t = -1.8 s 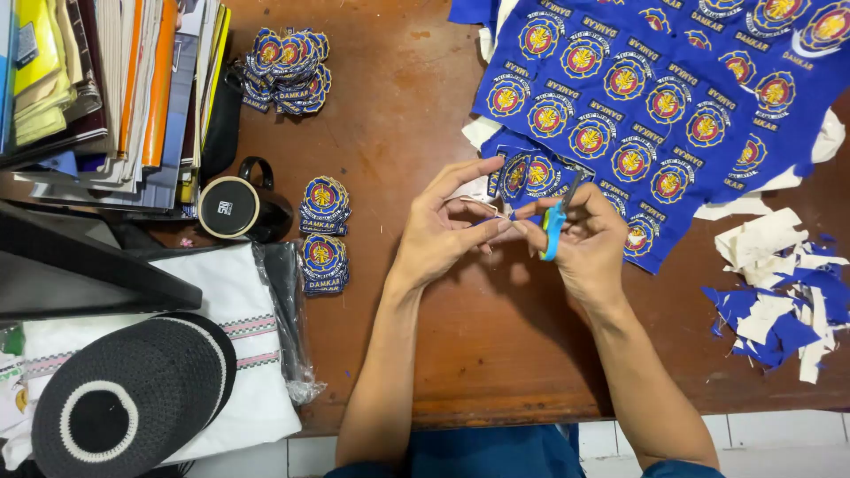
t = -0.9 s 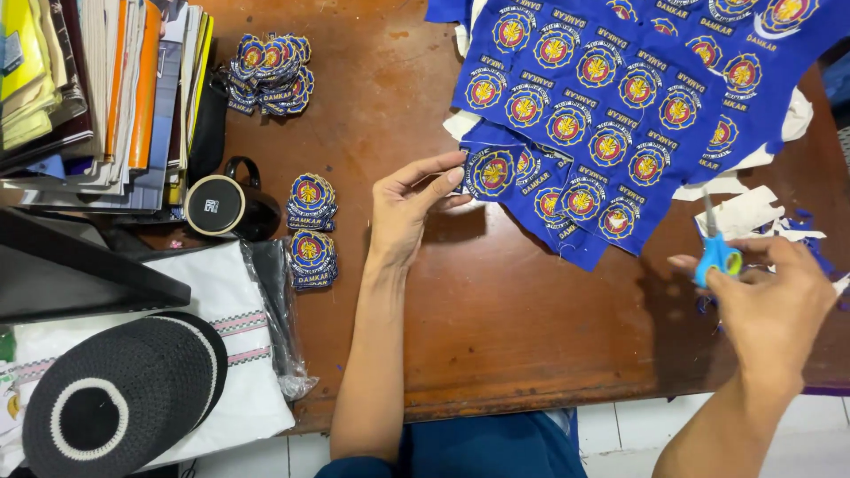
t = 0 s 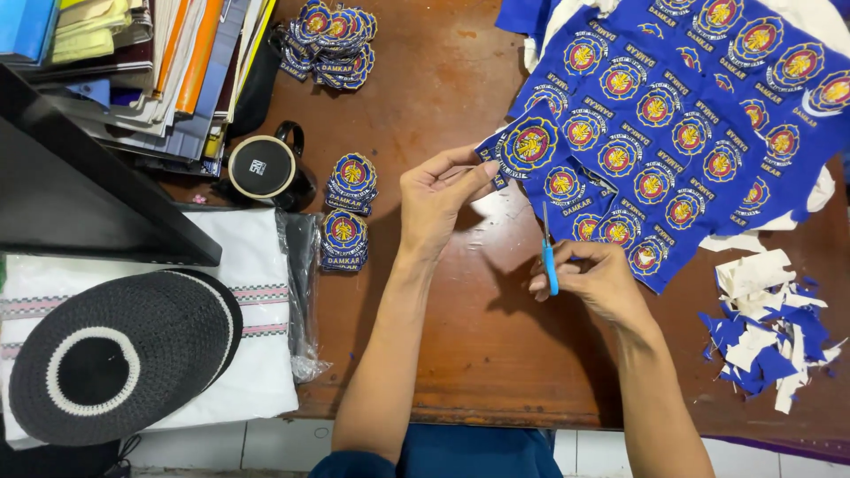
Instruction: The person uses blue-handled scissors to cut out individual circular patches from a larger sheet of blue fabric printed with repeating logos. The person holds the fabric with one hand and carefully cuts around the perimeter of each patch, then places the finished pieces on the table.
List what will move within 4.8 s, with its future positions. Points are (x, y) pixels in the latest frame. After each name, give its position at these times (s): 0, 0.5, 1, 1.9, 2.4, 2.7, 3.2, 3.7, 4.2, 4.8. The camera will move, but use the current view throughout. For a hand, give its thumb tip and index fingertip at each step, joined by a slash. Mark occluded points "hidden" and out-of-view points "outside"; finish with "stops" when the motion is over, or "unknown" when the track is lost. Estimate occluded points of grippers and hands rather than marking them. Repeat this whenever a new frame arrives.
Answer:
blue-handled scissors: (547, 251) (529, 237) (534, 238) stops
blue fabric piece with a single logo: (527, 145) (538, 151) (558, 160) stops
left hand: (498, 168)/(486, 148) (502, 166)/(491, 152) (520, 169)/(509, 157) stops
right hand: (528, 284)/(543, 278) (515, 276)/(520, 266) (520, 271)/(527, 270) (521, 274)/(531, 273) stops

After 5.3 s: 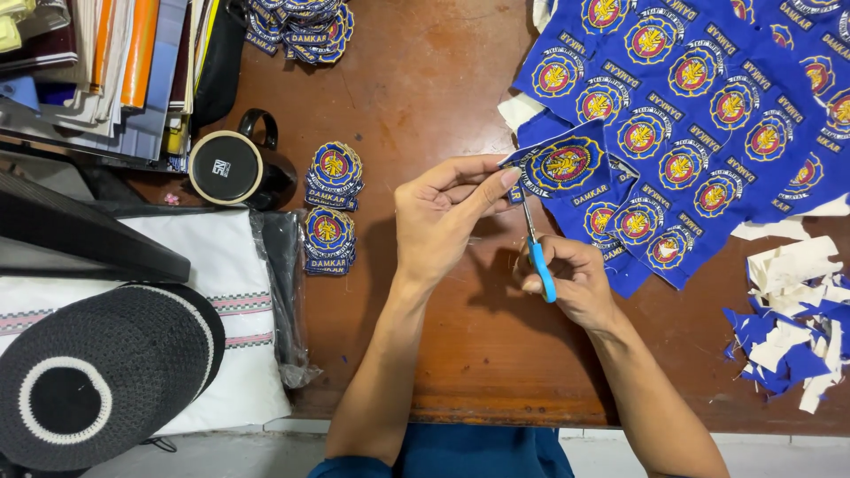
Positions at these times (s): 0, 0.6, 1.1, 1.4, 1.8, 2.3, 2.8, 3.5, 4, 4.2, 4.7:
blue fabric piece with a single logo: (563, 165) (562, 162) (562, 159) (560, 160) (546, 178) (539, 185) (542, 191) (543, 190) (544, 190) (546, 187) (555, 165)
right hand: (513, 283)/(532, 283) (510, 286)/(529, 285) (510, 284)/(532, 286) (512, 288)/(533, 289) (520, 296)/(543, 294) (521, 297)/(544, 298) (519, 292)/(542, 294) (518, 297)/(538, 298) (516, 294)/(541, 296) (520, 301)/(539, 298) (509, 287)/(531, 287)

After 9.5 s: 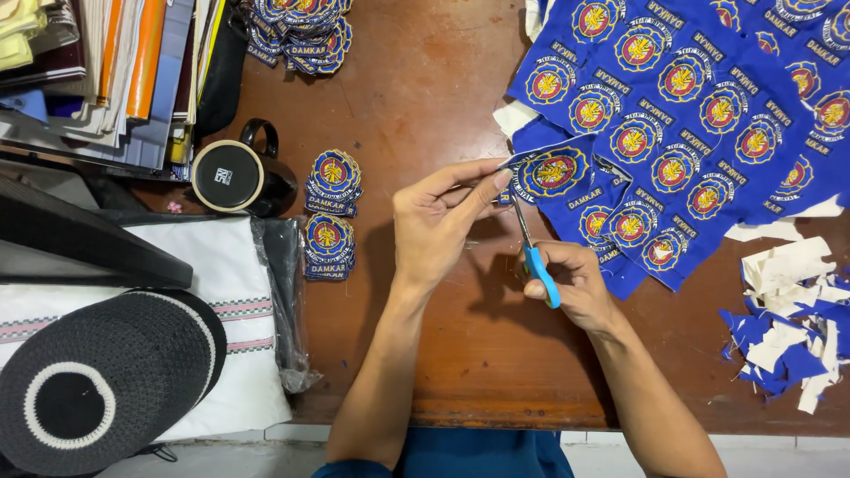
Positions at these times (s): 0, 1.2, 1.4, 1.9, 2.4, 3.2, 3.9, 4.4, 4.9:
blue fabric piece with a single logo: (551, 173) (546, 189) (546, 190) (546, 183) (545, 172) (549, 164) (549, 160) (555, 163) (549, 156)

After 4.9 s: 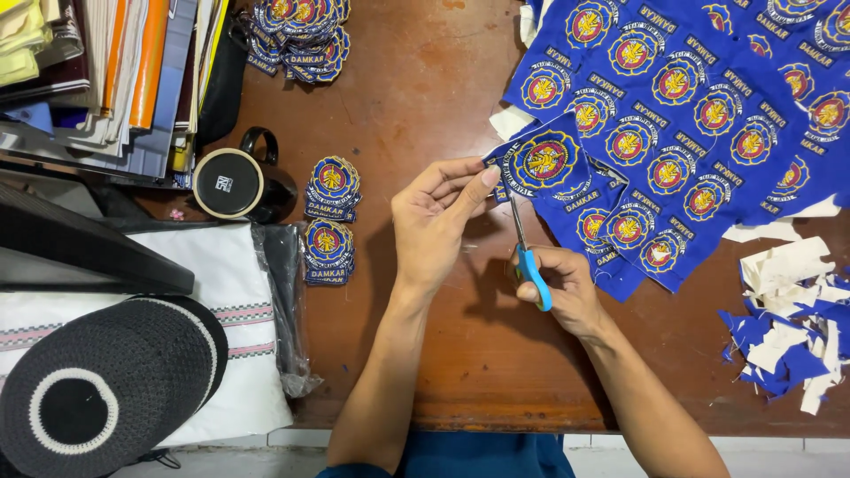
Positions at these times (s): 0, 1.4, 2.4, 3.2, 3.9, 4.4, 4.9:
blue-handled scissors: (525, 251) (537, 247) (540, 244) (548, 250) (536, 254) stops
blue fabric piece with a single logo: (543, 159) (546, 159) (501, 141) (521, 156) (534, 177) stops
left hand: (491, 174)/(483, 163) (499, 170)/(492, 158) (511, 189)/(489, 155) (503, 194)/(487, 171) (503, 206)/(500, 184) (501, 205)/(494, 183) (500, 204)/(493, 182)
right hand: (511, 285)/(529, 292) (551, 279)/(538, 301) (523, 282)/(534, 286) (533, 290)/(556, 286) (536, 277)/(564, 273) (534, 278)/(560, 274) (532, 272)/(560, 275)

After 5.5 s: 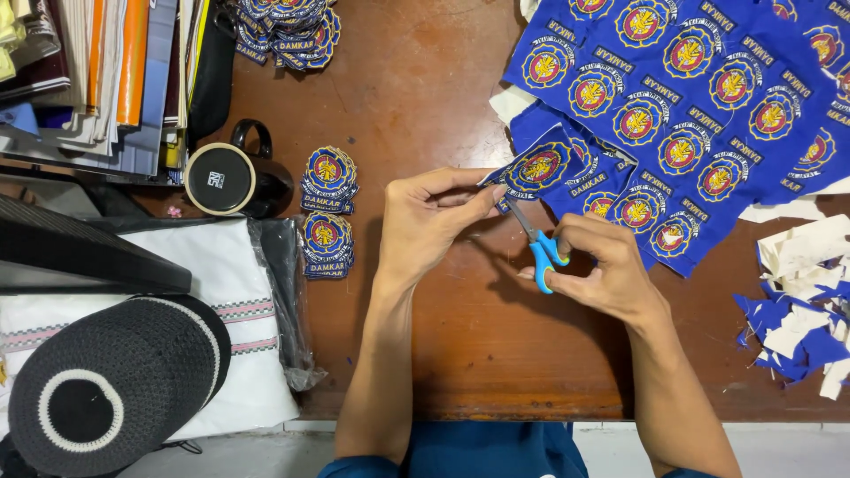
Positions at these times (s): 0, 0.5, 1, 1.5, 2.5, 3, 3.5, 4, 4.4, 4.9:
blue fabric piece with a single logo: (538, 167) (534, 160) (538, 167) (536, 163) (535, 162) (537, 167) (527, 155) (514, 144) (487, 170) (489, 180)
left hand: (500, 194)/(496, 171) (501, 190)/(493, 170) (502, 193)/(496, 169) (501, 191)/(495, 170) (501, 189)/(495, 169) (502, 193)/(496, 172) (497, 186)/(489, 167) (501, 184)/(485, 154) (515, 187)/(495, 171) (520, 190)/(497, 176)
right hand: (537, 268)/(566, 266) (541, 264)/(567, 265) (540, 266)/(564, 267) (535, 265)/(564, 265) (529, 270)/(564, 268) (530, 269)/(562, 268) (531, 271)/(564, 269) (528, 267)/(558, 266) (515, 268)/(539, 267) (520, 282)/(537, 275)

